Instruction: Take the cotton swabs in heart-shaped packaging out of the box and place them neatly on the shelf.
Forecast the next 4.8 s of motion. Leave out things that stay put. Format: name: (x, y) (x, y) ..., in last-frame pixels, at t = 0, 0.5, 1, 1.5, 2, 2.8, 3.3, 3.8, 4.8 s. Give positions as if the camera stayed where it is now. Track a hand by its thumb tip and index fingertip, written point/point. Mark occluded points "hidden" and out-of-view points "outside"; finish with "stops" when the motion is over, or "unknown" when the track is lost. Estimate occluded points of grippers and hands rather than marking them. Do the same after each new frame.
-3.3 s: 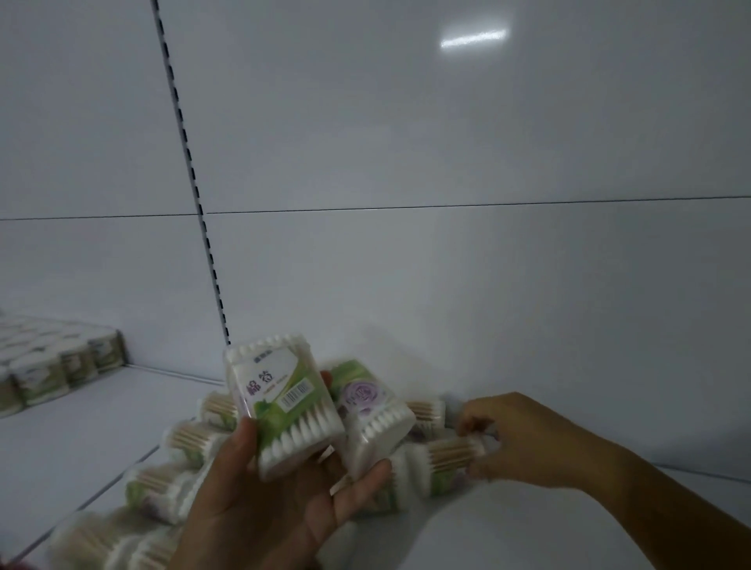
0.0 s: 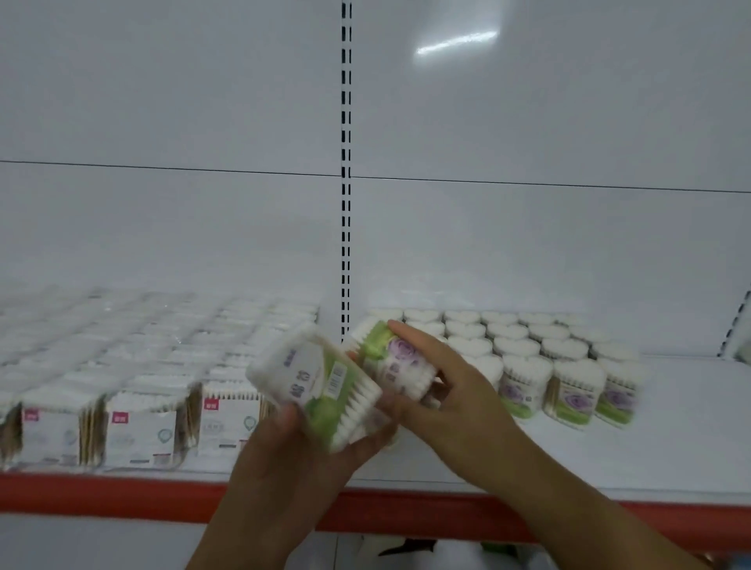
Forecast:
heart-shaped cotton swab pack: (315, 388) (268, 407) (277, 424) (315, 428) (489, 344) (439, 398) stops
heart-shaped cotton swab pack: (397, 360) (396, 431) (386, 434) (383, 436) (391, 439) stops
left hand: (308, 502)/(366, 378) (256, 412)/(286, 384) (264, 446)/(295, 401) (319, 461)/(324, 393) (400, 342)/(388, 288) (440, 356)/(426, 318) outside outside outside
right hand: (372, 400)/(382, 319) (399, 444)/(364, 392) (394, 440)/(363, 401) (391, 431)/(365, 386) (477, 352)/(489, 309) (517, 404)/(507, 360) outside outside outside

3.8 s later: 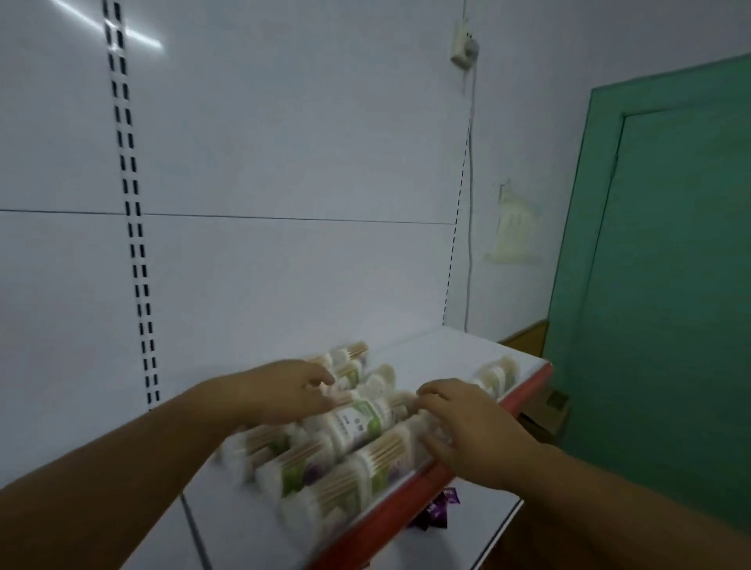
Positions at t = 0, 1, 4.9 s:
left hand: (338, 401)/(336, 377) (380, 304)/(367, 317) unknown
right hand: (413, 426)/(402, 399) (363, 351)/(365, 340) unknown

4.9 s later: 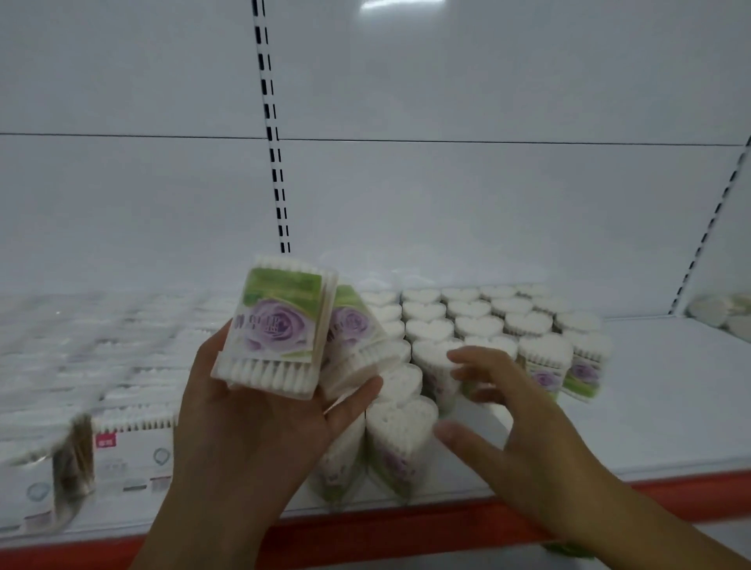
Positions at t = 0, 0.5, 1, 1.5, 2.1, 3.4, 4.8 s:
heart-shaped cotton swab pack: hidden hidden (326, 306) (493, 315) (494, 414) hidden hidden
heart-shaped cotton swab pack: hidden (479, 289) (465, 392) (490, 382) stops
right hand: (432, 434)/(440, 354) (473, 316)/(474, 262) (465, 417)/(435, 371) (534, 336)/(488, 263) (501, 449)/(477, 388) outside outside

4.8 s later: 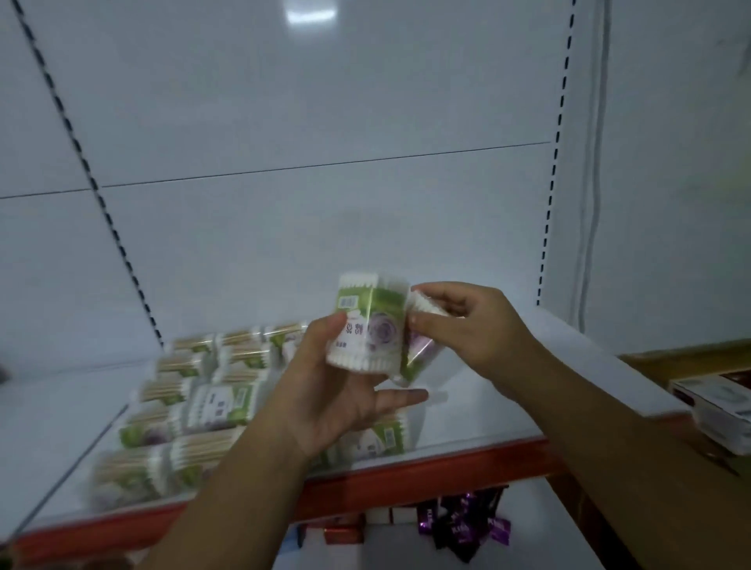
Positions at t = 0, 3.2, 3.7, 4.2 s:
heart-shaped cotton swab pack: (368, 323) hidden outside outside
heart-shaped cotton swab pack: (421, 338) outside outside outside
right hand: (403, 318)/(404, 291) outside outside outside

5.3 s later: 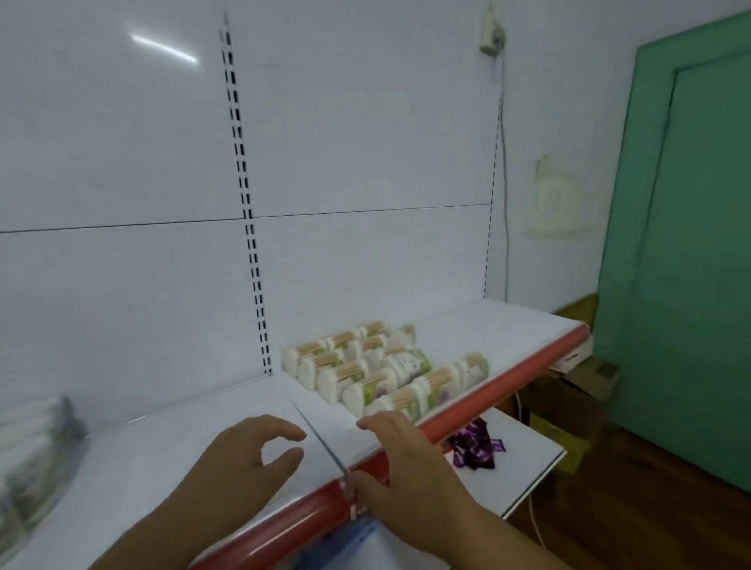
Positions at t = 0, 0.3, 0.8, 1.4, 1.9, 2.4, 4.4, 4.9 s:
heart-shaped cotton swab pack: (402, 338) (402, 338) (402, 338) (406, 315) (364, 305) (355, 294) hidden outside
heart-shaped cotton swab pack: (372, 331) (372, 331) (372, 331) (372, 331) (372, 331) (380, 302) hidden outside
heart-shaped cotton swab pack: (367, 348) (367, 348) (367, 348) (367, 348) (367, 348) (367, 348) outside outside
left hand: (302, 446)/(311, 436) (343, 400)/(355, 401) (365, 327)/(371, 330) (359, 308)/(373, 304) (386, 311)/(366, 307) (383, 296)/(359, 302) unknown
right hand: (350, 464)/(350, 411) (429, 393)/(426, 370) (440, 330)/(434, 313) (413, 310)/(409, 310) (383, 301)/(379, 296) (386, 296)/(386, 290) outside outside

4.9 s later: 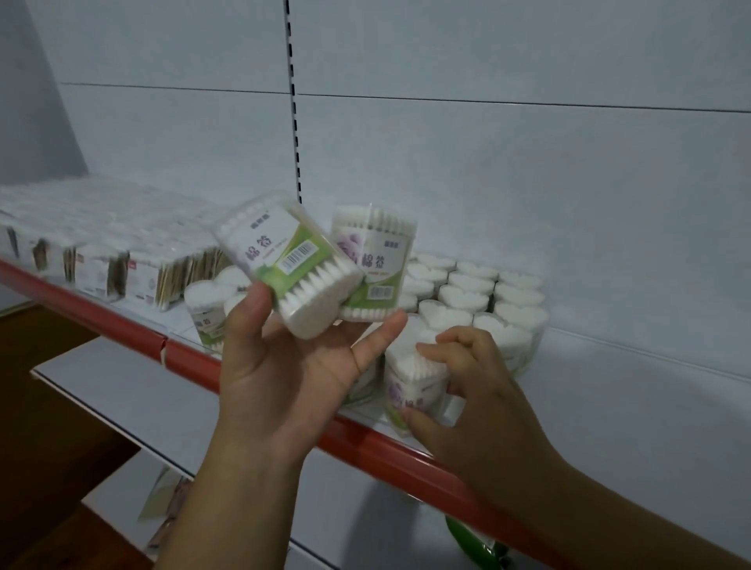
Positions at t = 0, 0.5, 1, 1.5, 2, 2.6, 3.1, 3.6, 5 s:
heart-shaped cotton swab pack: (289, 263) (327, 283) (423, 268) (510, 375) (493, 411) hidden hidden hidden hidden
heart-shaped cotton swab pack: (371, 263) (406, 290) (528, 351) (516, 356) (505, 360) hidden hidden hidden hidden
heart-shaped cotton swab pack: outside outside outside outside outside outside outside outside (601, 316)
left hand: (292, 276)/(344, 241) (325, 302)/(378, 248) (453, 342)/(444, 264) (527, 448)/(499, 284) (432, 333)/(448, 301) outside outside outside outside
right hand: (402, 414)/(413, 346) (470, 306)/(477, 252) (525, 352)/(547, 315) (556, 368)/(551, 292) (464, 446)/(493, 360) (627, 434)/(636, 394) outside outside outside

